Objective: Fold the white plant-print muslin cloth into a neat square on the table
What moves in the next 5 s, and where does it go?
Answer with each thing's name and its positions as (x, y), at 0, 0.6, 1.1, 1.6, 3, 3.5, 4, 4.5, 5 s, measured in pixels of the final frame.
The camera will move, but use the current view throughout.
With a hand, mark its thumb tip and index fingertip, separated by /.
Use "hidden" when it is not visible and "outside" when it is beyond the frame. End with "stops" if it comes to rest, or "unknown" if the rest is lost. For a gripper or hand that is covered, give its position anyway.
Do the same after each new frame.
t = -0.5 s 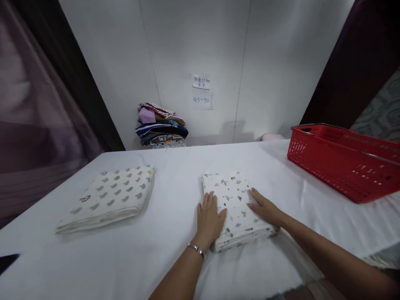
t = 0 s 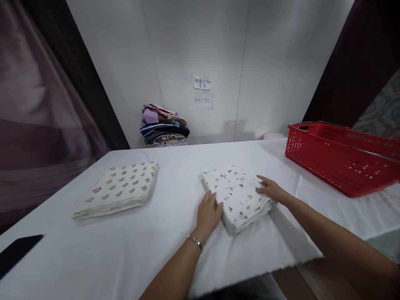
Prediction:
white plant-print muslin cloth: (237, 196) (239, 191) (241, 192) (216, 190) (213, 193) (216, 193) (212, 195) (213, 196) (216, 196)
left hand: (221, 203)/(216, 194) (218, 190)/(218, 184) (210, 178)/(207, 173) (186, 189)/(183, 185) (188, 198)/(188, 195) (192, 199)/(193, 192) (199, 205)/(198, 196) (198, 205)/(197, 196) (178, 199)/(176, 193)
right hand: (257, 191)/(256, 179) (234, 232)/(228, 209) (244, 235)/(234, 217) (245, 227)/(231, 215) (242, 184)/(242, 175) (237, 184)/(235, 173) (219, 194)/(219, 182) (221, 185)/(223, 176) (222, 179)/(225, 176)

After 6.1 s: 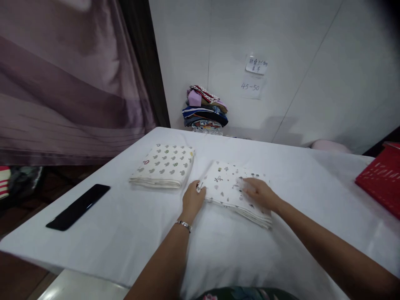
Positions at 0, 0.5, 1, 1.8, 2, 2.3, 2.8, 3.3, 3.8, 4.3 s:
white plant-print muslin cloth: (236, 189) (242, 189) (250, 196) stops
left hand: (204, 187)/(200, 181) (217, 196)/(210, 187) (225, 209)/(217, 206) (230, 215)/(219, 200) (230, 222)/(229, 206) (225, 217)/(227, 207) (225, 216)/(227, 206) (224, 215)/(226, 205) stops
right hand: (247, 189)/(244, 181) (285, 217)/(270, 205) (291, 228)/(278, 211) (273, 222)/(267, 213) (283, 219)/(278, 210) (304, 221)/(296, 210) (301, 221)/(291, 208) (301, 219)/(292, 204) (301, 218)/(291, 208) (303, 228)/(291, 212)

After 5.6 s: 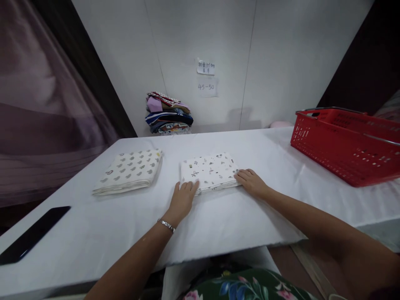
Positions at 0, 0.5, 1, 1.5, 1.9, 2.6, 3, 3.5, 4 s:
white plant-print muslin cloth: (209, 172) (209, 173) (209, 173) (208, 172) (209, 172) (222, 178) (221, 193) stops
left hand: (185, 195)/(199, 182) (186, 195)/(198, 182) (186, 193)/(197, 182) (215, 190)/(217, 174) (205, 186)/(212, 173) (181, 163)/(181, 142) (192, 170)/(190, 165) stops
right hand: (242, 180)/(234, 178) (242, 179)/(233, 177) (241, 178)/(233, 175) (244, 173)/(233, 169) (245, 170)/(233, 167) (263, 145)/(260, 122) (241, 162)/(240, 153) (239, 164)/(241, 164) (240, 163)/(241, 164)

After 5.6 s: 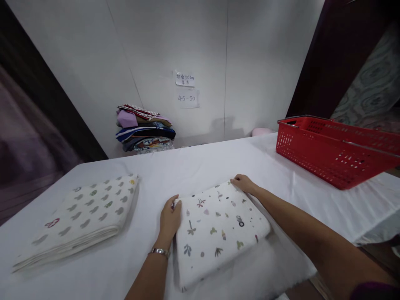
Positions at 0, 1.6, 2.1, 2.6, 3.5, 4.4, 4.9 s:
white plant-print muslin cloth: (217, 228) (201, 213) (205, 207) (227, 200) (223, 203) (220, 204) (218, 205)
left hand: (180, 201)/(178, 196) (165, 209)/(159, 200) (169, 204)/(164, 203) (206, 235)/(201, 232) (203, 204)/(202, 207) (206, 206)/(204, 210) (204, 207)/(203, 211)
right hand: (231, 180)/(233, 183) (198, 172)/(199, 164) (229, 182)/(232, 175) (233, 170)/(233, 160) (201, 179)/(201, 182) (198, 185)/(200, 185) unknown

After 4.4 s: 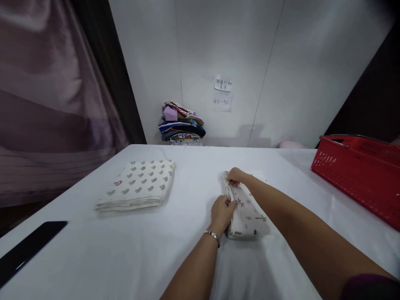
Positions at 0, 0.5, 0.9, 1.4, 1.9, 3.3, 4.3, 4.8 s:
left hand: (235, 202)/(232, 205) (233, 202)/(231, 205) (230, 203)/(230, 207) (229, 203)/(229, 208) (229, 203)/(229, 209) (229, 202)/(229, 208) (232, 203)/(228, 208) (237, 215)/(229, 217)

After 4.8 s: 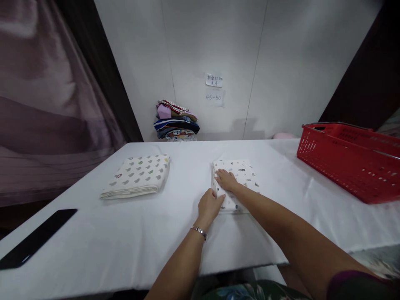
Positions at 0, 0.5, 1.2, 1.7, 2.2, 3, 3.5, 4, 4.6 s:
left hand: (222, 196)/(216, 198) (220, 198)/(218, 204) (217, 192)/(217, 198) stops
right hand: (216, 177)/(215, 172) (217, 177)/(215, 172) (217, 177)/(215, 172) (217, 177)/(215, 173) (214, 174)/(213, 170) (210, 169)/(212, 164) (209, 169)/(212, 163) (214, 170)/(216, 163) (228, 168)/(230, 163)

